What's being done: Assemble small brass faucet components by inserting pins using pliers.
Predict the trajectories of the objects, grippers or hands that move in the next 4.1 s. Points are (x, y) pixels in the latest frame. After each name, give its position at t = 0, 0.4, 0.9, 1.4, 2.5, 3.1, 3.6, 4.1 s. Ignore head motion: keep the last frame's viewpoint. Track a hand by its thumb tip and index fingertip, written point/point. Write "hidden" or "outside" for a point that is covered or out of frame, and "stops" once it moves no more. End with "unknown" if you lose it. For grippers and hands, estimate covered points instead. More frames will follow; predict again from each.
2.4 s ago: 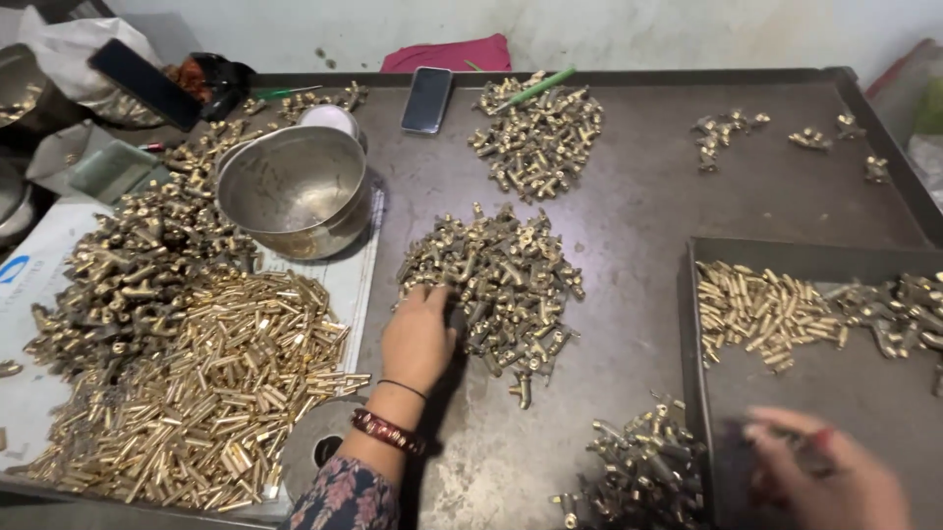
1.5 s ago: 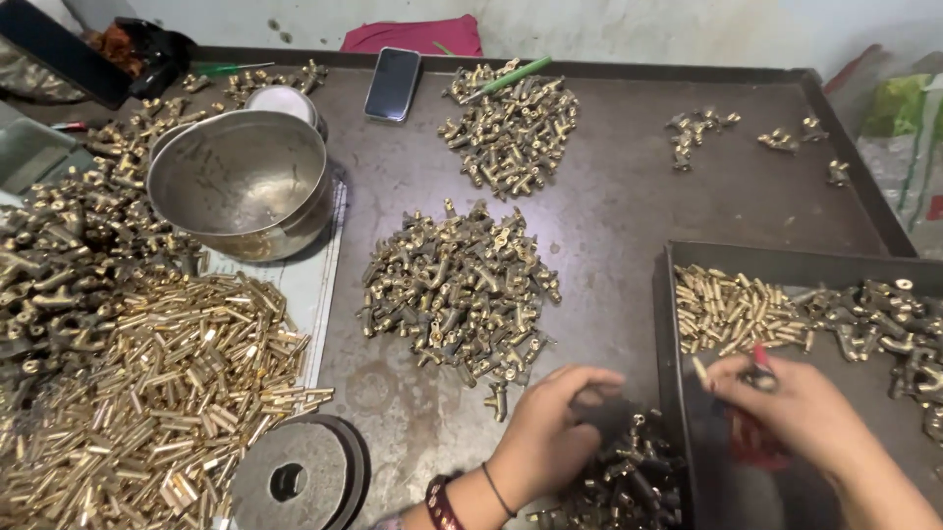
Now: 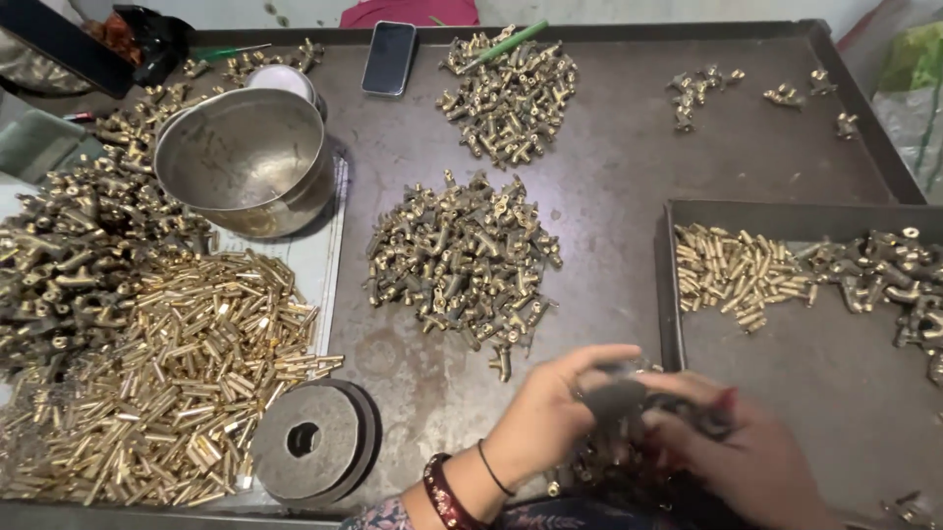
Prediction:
red-handled pliers: (704, 414) (767, 396) (643, 456) (694, 412) (697, 321) (690, 384) (763, 367) (761, 395)
red patterned cloth: (670, 459) (703, 430) hidden hidden hidden (665, 418) (712, 401) (701, 426)
brass faucet body: hidden (541, 445) (586, 423) hidden hidden hidden hidden hidden
small brass pin: hidden hidden hidden hidden hidden (660, 367) (678, 377) (690, 383)
left hand: (611, 397)/(633, 354) (540, 443)/(550, 427) (559, 424)/(566, 418) (469, 299)/(473, 291) (589, 390)/(618, 364) (631, 375)/(651, 370) (609, 370)/(627, 360) (586, 392)/(611, 365)
right hand: (678, 405)/(658, 382) (709, 390)/(695, 368) (614, 452)/(613, 423) (659, 411)/(664, 379) (692, 337)/(702, 323) (691, 386)/(705, 354) (722, 378)/(710, 375) (698, 414)/(700, 391)

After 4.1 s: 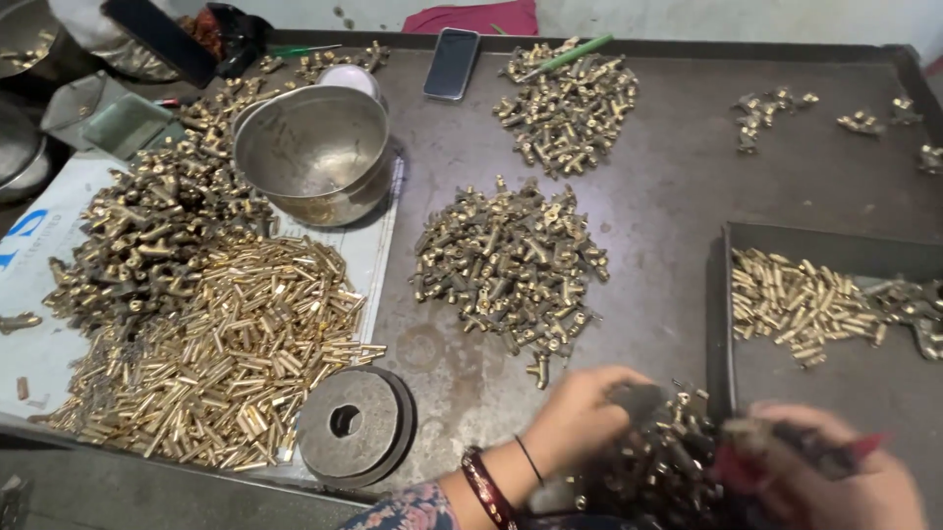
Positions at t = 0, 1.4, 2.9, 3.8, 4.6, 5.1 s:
red-handled pliers: (821, 450) (734, 472) (790, 337) (813, 432) (800, 422) (833, 421)
red patterned cloth: (748, 474) (687, 484) (781, 386) (749, 454) (744, 455) (771, 450)
small brass pin: (740, 427) (682, 439) hidden hidden hidden hidden
small brass pin: hidden hidden hidden (710, 413) (705, 401) (753, 385)
left hand: (632, 421)/(660, 396) (643, 473)/(677, 437) (663, 446)/(714, 424) (655, 443)/(704, 404) (671, 399)/(692, 380) (624, 397)/(649, 350)
right hand: (747, 462)/(750, 437) (695, 458)/(697, 435) (778, 349)/(801, 340) (758, 429)/(753, 411) (759, 417)/(749, 398) (781, 402)/(765, 378)

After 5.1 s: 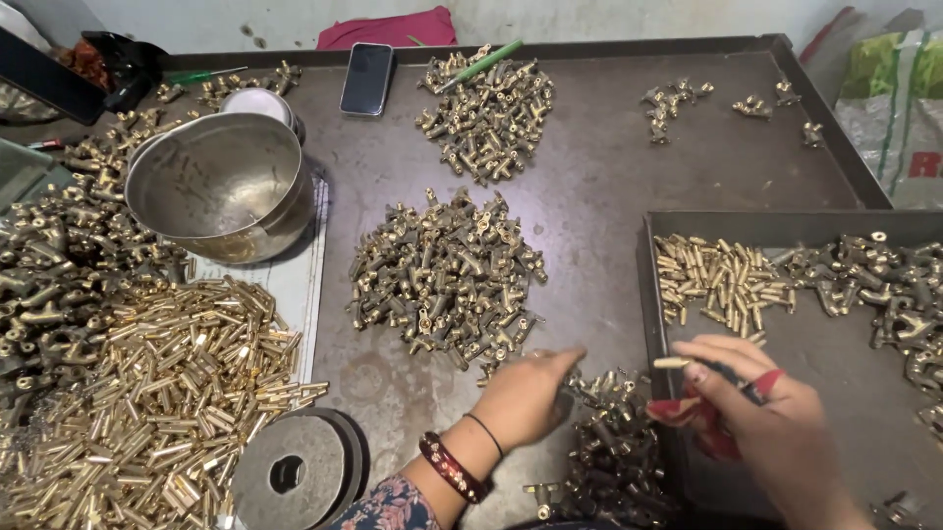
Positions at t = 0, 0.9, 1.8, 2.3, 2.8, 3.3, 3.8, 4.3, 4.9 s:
red-handled pliers: (740, 384) (730, 391) (736, 314) (705, 346) (657, 446) (742, 401) (706, 422) (709, 410) (727, 410)
red patterned cloth: (693, 421) (688, 428) (684, 393) (682, 377) (612, 442) (696, 439) (685, 477) (679, 446) (687, 426)
small brass pin: hidden hidden hidden hidden hidden (611, 391) (640, 409) (648, 388) hidden
brass faucet body: hidden hidden hidden hidden hidden hidden (599, 421) (604, 389) (501, 332)
left hand: (562, 392)/(579, 343) (521, 358)/(529, 332) (580, 433)/(613, 396) (578, 421)/(603, 382) (599, 442)/(624, 417) (584, 433)/(605, 400) (594, 398)/(611, 363) (597, 410)/(632, 335) (519, 330)/(521, 310)
right hand: (695, 374)/(680, 354) (684, 386)/(678, 360) (717, 324)/(740, 312) (668, 348)/(674, 332) (650, 435)/(663, 404) (682, 408)/(676, 405) (656, 444)/(653, 419) (674, 403)/(677, 381) (690, 402)/(694, 366)

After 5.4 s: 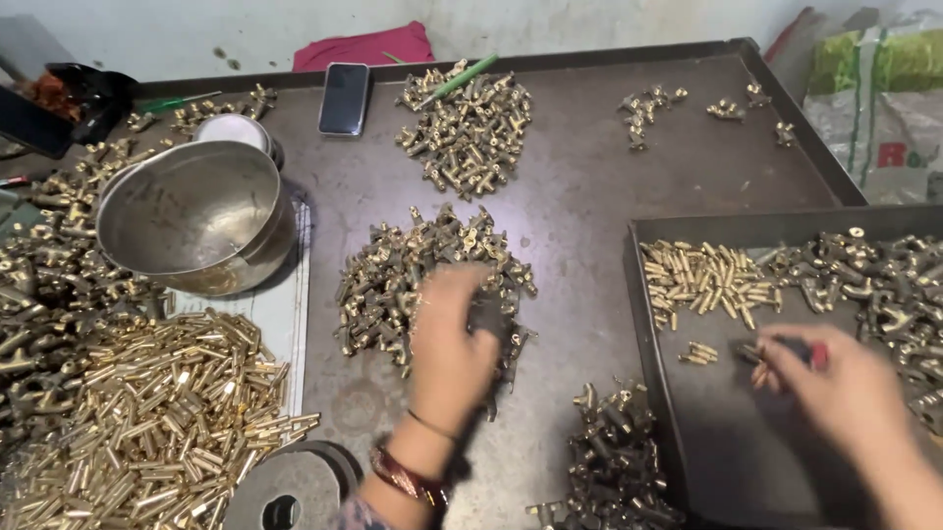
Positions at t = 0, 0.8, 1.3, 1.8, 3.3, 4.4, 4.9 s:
red-handled pliers: (796, 352) (681, 422) (660, 461) (764, 412) (662, 457) (741, 385) (687, 403)
red patterned cloth: (769, 383) (660, 476) (621, 460) (723, 440) hidden hidden (666, 458)
small brass pin: (748, 352) (634, 399) (595, 385) (550, 369) (619, 427) hidden hidden
small brass pin: (753, 390) (753, 390) (753, 390) (753, 390) (753, 390) hidden (643, 419)
left hand: (484, 317)/(485, 278) (611, 430)/(633, 397) (601, 440)/(614, 426) (535, 371)/(550, 361) (581, 470)/(610, 365) (595, 445)/(625, 414) (616, 452)/(633, 382)
right hand: (757, 355)/(752, 342) (653, 429)/(637, 415) (635, 437)/(640, 407) (727, 394)/(711, 383) (640, 460)/(627, 423) (732, 404)/(728, 379) (642, 403)/(634, 390)

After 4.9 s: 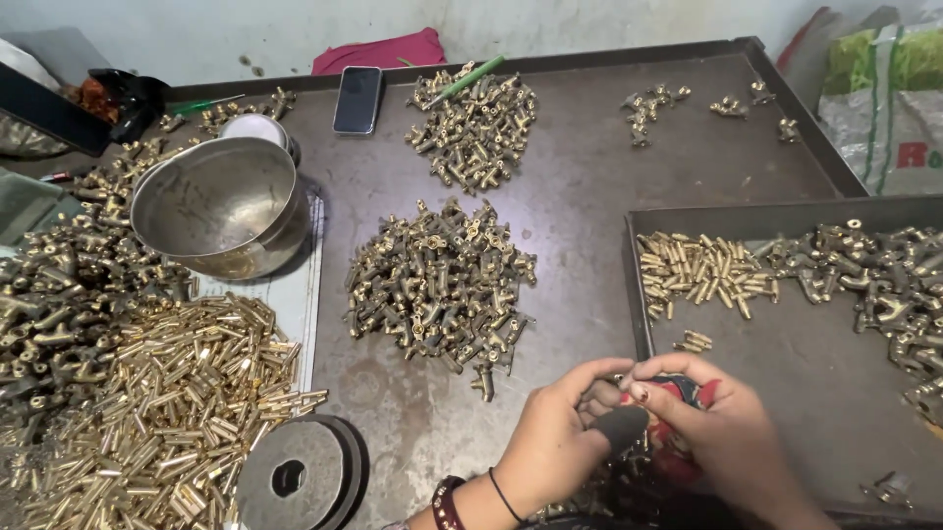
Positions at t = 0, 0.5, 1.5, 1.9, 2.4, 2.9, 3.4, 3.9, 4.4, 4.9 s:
red-handled pliers: (687, 392) (754, 379) (668, 437) (688, 412) (667, 420) (676, 412) (721, 351) (707, 343) (705, 419) (726, 404)
red patterned cloth: (666, 445) (690, 408) (648, 462) (667, 452) hidden hidden hidden hidden (661, 422) (690, 437)
small brass pin: (625, 383) (628, 402) (625, 399) (624, 398) (611, 404) hidden hidden hidden hidden hidden
brass faucet body: hidden hidden hidden (573, 405) (579, 407) (391, 249) hidden hidden hidden hidden
left hand: (615, 436)/(631, 369) (604, 422)/(619, 394) (599, 413)/(616, 381) (558, 438)/(558, 414) (559, 435)/(583, 398) (397, 280)/(393, 253) (547, 378)/(576, 344) (585, 421)/(617, 385) (615, 416)/(633, 399) (602, 416)/(615, 388)
right hand: (643, 391)/(635, 380) (710, 360)/(712, 347) (634, 446)/(614, 416) (657, 408)/(649, 388) (632, 424)/(632, 394) (644, 408)/(639, 372) (712, 360)/(706, 343) (681, 350)/(687, 338) (668, 411)/(689, 381) (686, 399)/(675, 393)

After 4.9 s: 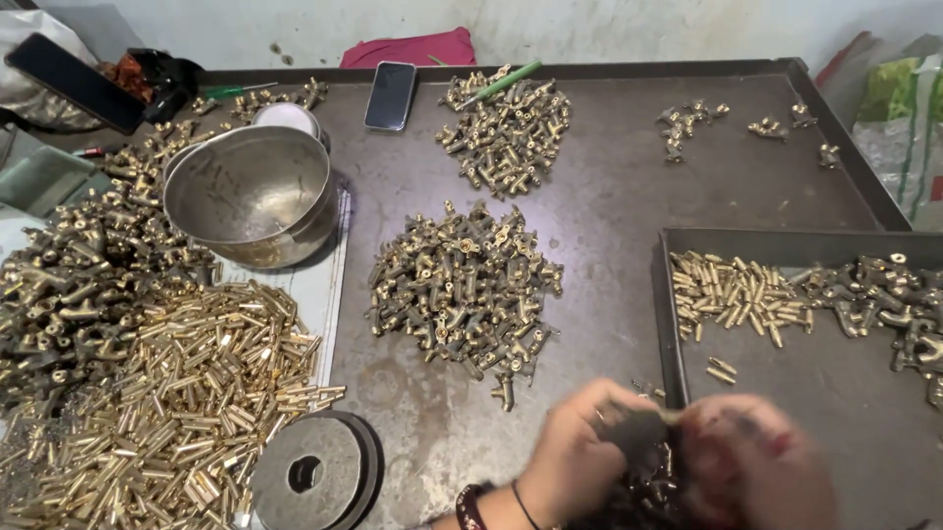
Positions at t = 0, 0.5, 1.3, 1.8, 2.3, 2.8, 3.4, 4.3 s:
red-handled pliers: (756, 433) (699, 473) (702, 451) (690, 463) (713, 412) (731, 373) (709, 446) (715, 497)
red patterned cloth: (715, 464) (664, 503) hidden hidden hidden hidden (694, 490) (672, 488)
small brass pin: (669, 417) (656, 423) (638, 432) (635, 431) hidden hidden hidden hidden
brass faucet body: hidden hidden (600, 429) (606, 435) (396, 263) hidden hidden hidden
small brass pin: (721, 375) (721, 375) (721, 375) (721, 375) (721, 375) (719, 380) (707, 399) (674, 449)
left hand: (630, 435)/(645, 408) (623, 449)/(644, 409) (572, 451)/(601, 417) (575, 454)/(598, 416) (388, 285)/(394, 253) (617, 468)/(658, 434) (632, 479)/(678, 424) (646, 486)/(666, 461)
right hand: (713, 424)/(702, 416) (662, 481)/(646, 451) (653, 448)/(659, 432) (650, 459)/(648, 427) (671, 518)/(658, 516) (727, 393)/(738, 374) (674, 444)/(663, 433) (678, 483)/(680, 464)

